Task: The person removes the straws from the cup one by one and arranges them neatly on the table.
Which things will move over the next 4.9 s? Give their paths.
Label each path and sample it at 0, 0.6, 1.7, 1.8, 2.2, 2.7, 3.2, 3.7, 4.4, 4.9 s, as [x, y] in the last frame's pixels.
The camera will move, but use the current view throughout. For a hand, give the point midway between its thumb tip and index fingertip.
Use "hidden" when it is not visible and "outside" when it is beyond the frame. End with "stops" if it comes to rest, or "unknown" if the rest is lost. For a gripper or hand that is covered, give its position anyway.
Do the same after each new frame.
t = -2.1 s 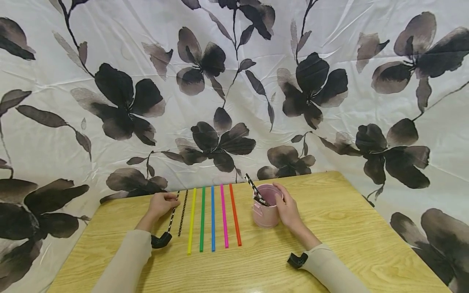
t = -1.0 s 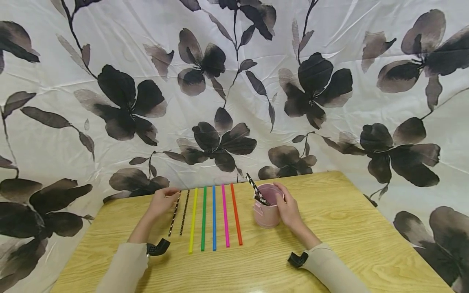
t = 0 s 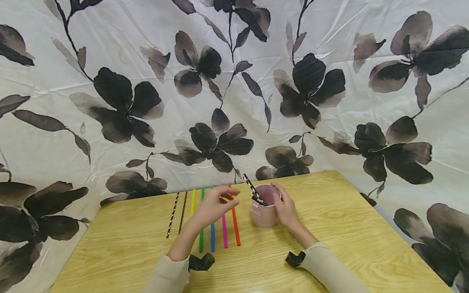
plain black straw: hidden [257, 202] [244, 190] [240, 188] [224, 186] [195, 182] [177, 190] [167, 200] [161, 208] [161, 212]
left hand: [232, 196] [247, 199] [230, 184] [225, 180] [200, 165] [181, 163] [167, 170] [162, 177] [160, 187] [159, 193]

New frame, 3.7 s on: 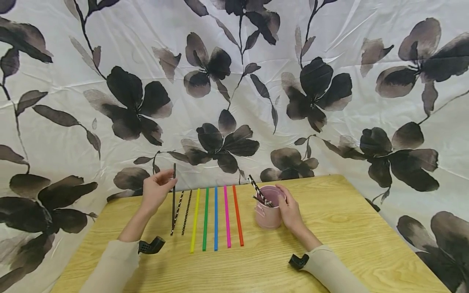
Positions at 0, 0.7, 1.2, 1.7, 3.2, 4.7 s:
plain black straw: [174, 197] [166, 205] [167, 209] stops
left hand: [170, 174] [166, 184] [165, 191] [168, 194] stops

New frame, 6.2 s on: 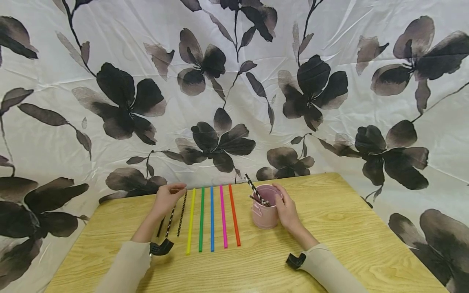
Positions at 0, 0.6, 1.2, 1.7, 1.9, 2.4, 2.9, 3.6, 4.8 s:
dark gold-patterned straw: hidden hidden [255, 199] [257, 200] [255, 198] [240, 183] [210, 177] [168, 192] [144, 209]
left hand: [180, 187] [220, 192] [241, 194] [246, 196] [244, 192] [224, 177] [197, 169] [163, 171] [147, 185]

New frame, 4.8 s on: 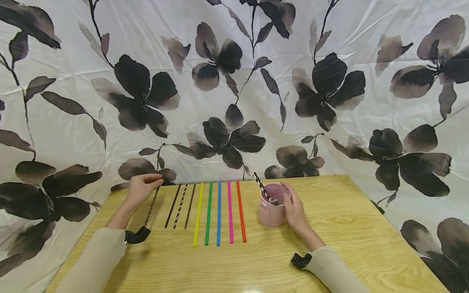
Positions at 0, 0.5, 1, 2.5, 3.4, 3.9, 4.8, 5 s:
dark gold-patterned straw: [154, 201] [156, 205] [159, 205] [166, 205] [166, 205] [167, 204] [166, 209] [166, 209]
left hand: [158, 178] [160, 183] [160, 187] [167, 189] [167, 189] [166, 189] [168, 181] [180, 179]

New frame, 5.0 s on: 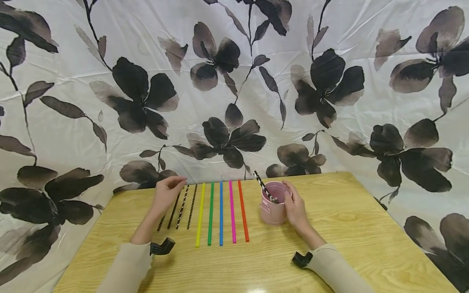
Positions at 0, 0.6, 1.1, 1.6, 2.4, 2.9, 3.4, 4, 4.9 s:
dark gold-patterned straw: hidden hidden hidden hidden [265, 201] [257, 195] [253, 188] [202, 173] [159, 190]
left hand: [180, 180] [232, 194] [260, 199] [264, 198] [266, 200] [255, 192] [237, 177] [189, 157] [157, 169]

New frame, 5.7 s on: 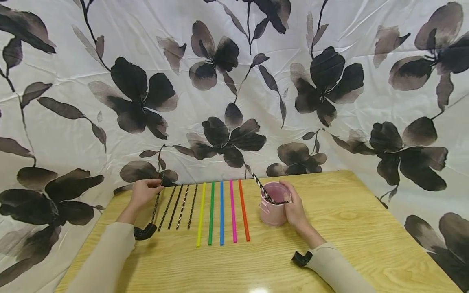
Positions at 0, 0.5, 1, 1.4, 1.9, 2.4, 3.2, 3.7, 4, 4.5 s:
left hand: [158, 182] [159, 188] [160, 191] [160, 193] [161, 194] [161, 194] [161, 193] [160, 187] [178, 181] [235, 193]

